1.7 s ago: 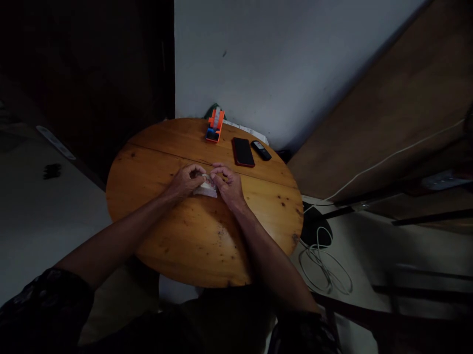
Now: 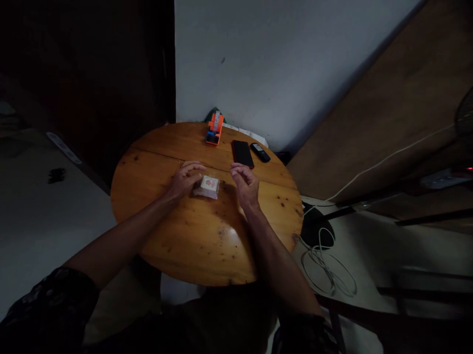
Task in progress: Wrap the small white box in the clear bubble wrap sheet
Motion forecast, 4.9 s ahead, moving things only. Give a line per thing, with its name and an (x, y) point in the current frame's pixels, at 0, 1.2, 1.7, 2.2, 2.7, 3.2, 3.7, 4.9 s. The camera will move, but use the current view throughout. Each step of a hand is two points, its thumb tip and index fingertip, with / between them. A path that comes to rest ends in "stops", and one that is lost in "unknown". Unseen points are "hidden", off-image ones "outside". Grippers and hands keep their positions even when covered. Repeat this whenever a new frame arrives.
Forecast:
right hand: (233, 170)/(230, 173) (210, 188)/(206, 185) (210, 188)/(206, 187) (229, 173)/(226, 175) (225, 174)/(223, 173) (217, 169)/(218, 168) (215, 166)/(219, 159) (212, 181)/(206, 181)

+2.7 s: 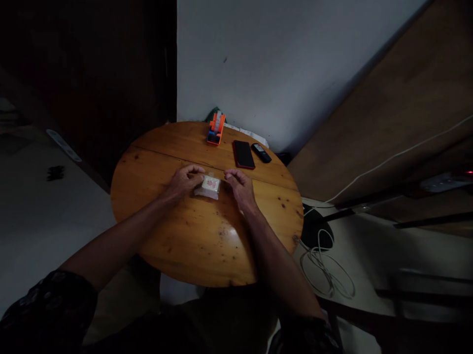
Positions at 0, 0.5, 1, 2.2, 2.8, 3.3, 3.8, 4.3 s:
right hand: (226, 174)/(224, 173) (218, 169)/(218, 168) (216, 165)/(220, 158) (213, 181)/(207, 181) (220, 182)/(210, 178) (217, 186)/(207, 183) (217, 189)/(206, 184) (219, 184)/(210, 182)

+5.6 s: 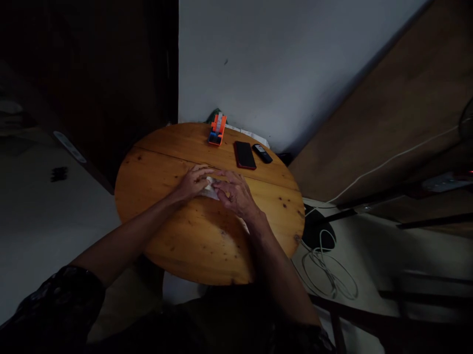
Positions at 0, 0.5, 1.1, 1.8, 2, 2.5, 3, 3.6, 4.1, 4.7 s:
small white box: (210, 187) (210, 187) (211, 187) (212, 186) (211, 186) (211, 186) (211, 196) (202, 208) (203, 208) (209, 195)
clear bubble wrap sheet: (209, 191) (209, 191) (209, 191) (210, 189) (209, 189) (210, 189) (212, 193) (209, 195) (206, 200) (219, 179)
left hand: (208, 182)/(215, 174) (209, 181)/(214, 179) (209, 181)/(213, 179) (198, 171)/(201, 167) (199, 172)/(202, 168) (205, 177)/(205, 173) (211, 177)/(210, 173) (213, 184)/(207, 185) (216, 179)/(210, 179) (206, 175)/(200, 164)
right hand: (217, 189)/(209, 186) (217, 190)/(209, 187) (217, 190)/(210, 186) (227, 179)/(224, 177) (221, 182)/(219, 176) (221, 182)/(218, 184) (225, 181)/(220, 166) (234, 172)/(234, 167) (207, 188)/(216, 186) (237, 173)/(238, 177)

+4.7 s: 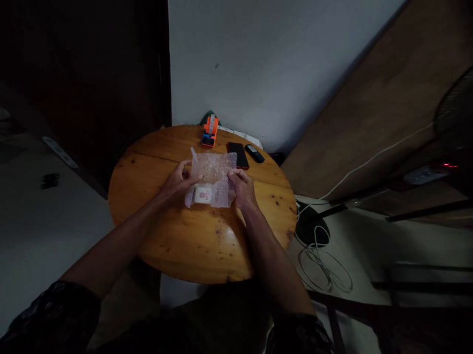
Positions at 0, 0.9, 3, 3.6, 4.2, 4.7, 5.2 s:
small white box: (202, 195) (204, 192) (257, 194) stops
clear bubble wrap sheet: (212, 179) (207, 194) (202, 192) (205, 194) (205, 195) stops
left hand: (199, 176)/(193, 165) (190, 170)/(200, 176) (206, 223)/(218, 192) (207, 225)/(211, 192) (204, 219)/(211, 198) (225, 229)/(226, 204) (223, 227)/(225, 205)
right hand: (228, 173)/(230, 176) (232, 176)/(232, 176) (193, 187)/(196, 181) (218, 214)/(219, 190) (218, 214)/(220, 190) (222, 213)/(220, 193) (251, 197)/(259, 185)

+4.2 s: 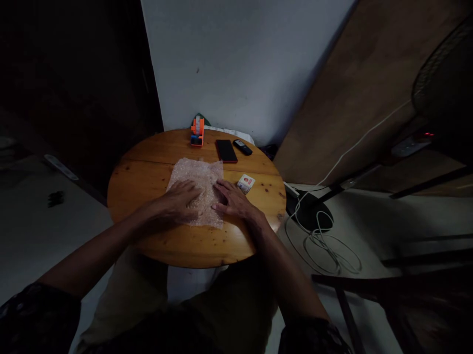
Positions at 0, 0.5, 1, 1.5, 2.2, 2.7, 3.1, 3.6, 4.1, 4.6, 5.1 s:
small white box: (246, 183) (246, 183) (243, 184) (244, 188) (244, 187) (245, 187) (244, 186) (247, 189) (246, 187) (244, 187) (210, 173)
left hand: (198, 212)/(204, 193) (219, 219)/(219, 197) (217, 218)/(218, 198) (218, 218)/(219, 198) (219, 217)/(219, 196) (218, 217)/(219, 197) (218, 217)/(219, 197) (221, 219)/(220, 198) (224, 218)/(222, 196) (222, 220)/(221, 198) (222, 221)/(222, 198)
right hand: (212, 207)/(212, 185) (215, 206)/(212, 188) (242, 187)/(248, 176) (239, 191)/(250, 175) (239, 191)/(249, 176) (240, 191)/(248, 177) (240, 191)/(249, 177) (240, 192)/(251, 178) (244, 189)/(256, 180) (240, 191)/(248, 185) (207, 176)/(210, 171)

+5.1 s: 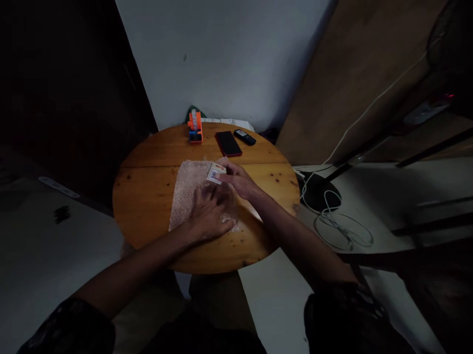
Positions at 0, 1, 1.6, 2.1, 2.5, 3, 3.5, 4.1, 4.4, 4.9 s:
small white box: (217, 173) (205, 191) (205, 193) (205, 195) (204, 194) (205, 192) (205, 191) (207, 194) (207, 194) (201, 194)
clear bubble wrap sheet: (201, 195) (201, 195) (201, 195) (206, 196) (203, 195) (203, 192) (204, 184) (205, 185) (206, 185) (200, 181)
left hand: (235, 221)/(231, 196) (205, 217)/(196, 184) (205, 217)/(197, 184) (206, 217)/(198, 184) (190, 227)/(194, 202) (193, 213)/(198, 212) (197, 195)/(198, 195) (203, 191)/(199, 192) (202, 191)/(199, 188) (202, 189)/(200, 185)
right hand: (214, 177)/(216, 170) (208, 203)/(201, 183) (207, 204)/(201, 188) (208, 204)/(201, 188) (208, 204)/(200, 185) (208, 201)/(202, 186) (220, 181)/(209, 176) (213, 191)/(218, 190) (214, 187)/(218, 185) (207, 202)/(201, 198)

